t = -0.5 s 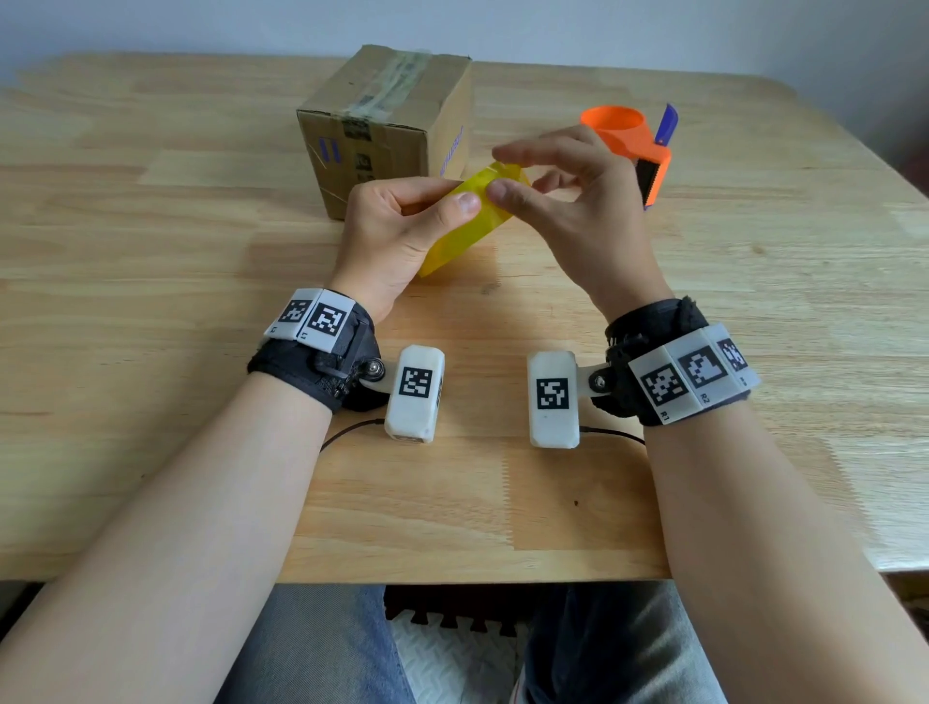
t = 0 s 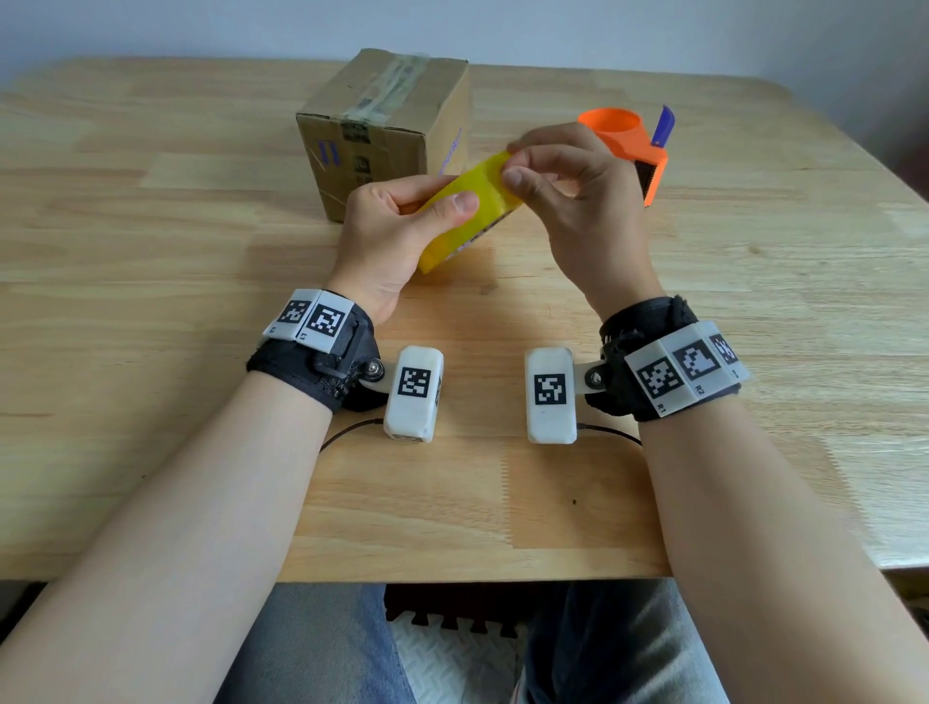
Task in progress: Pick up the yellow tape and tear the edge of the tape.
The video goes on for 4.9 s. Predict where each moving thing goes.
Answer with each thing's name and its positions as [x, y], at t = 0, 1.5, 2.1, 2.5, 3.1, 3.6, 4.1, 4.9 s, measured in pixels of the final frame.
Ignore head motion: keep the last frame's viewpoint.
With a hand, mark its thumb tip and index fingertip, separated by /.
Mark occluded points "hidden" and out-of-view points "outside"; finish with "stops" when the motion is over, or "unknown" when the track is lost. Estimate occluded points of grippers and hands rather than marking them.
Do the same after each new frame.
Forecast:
yellow tape roll: [470, 212] [464, 206] [451, 202] [464, 213] [467, 206] [463, 202] [456, 205] [469, 213]
left hand: [473, 201]/[470, 187] [467, 170]/[466, 194] [461, 172]/[453, 175] [479, 203]/[465, 175] [479, 193]/[483, 181] [471, 187]/[475, 175] [478, 184]/[477, 173] [480, 183]/[483, 169]
right hand: [507, 171]/[506, 178] [558, 138]/[562, 142] [554, 154]/[555, 155] [590, 141]/[590, 145] [557, 159]/[607, 117] [490, 206]/[496, 152] [498, 181]/[497, 181] [492, 177]/[494, 172]

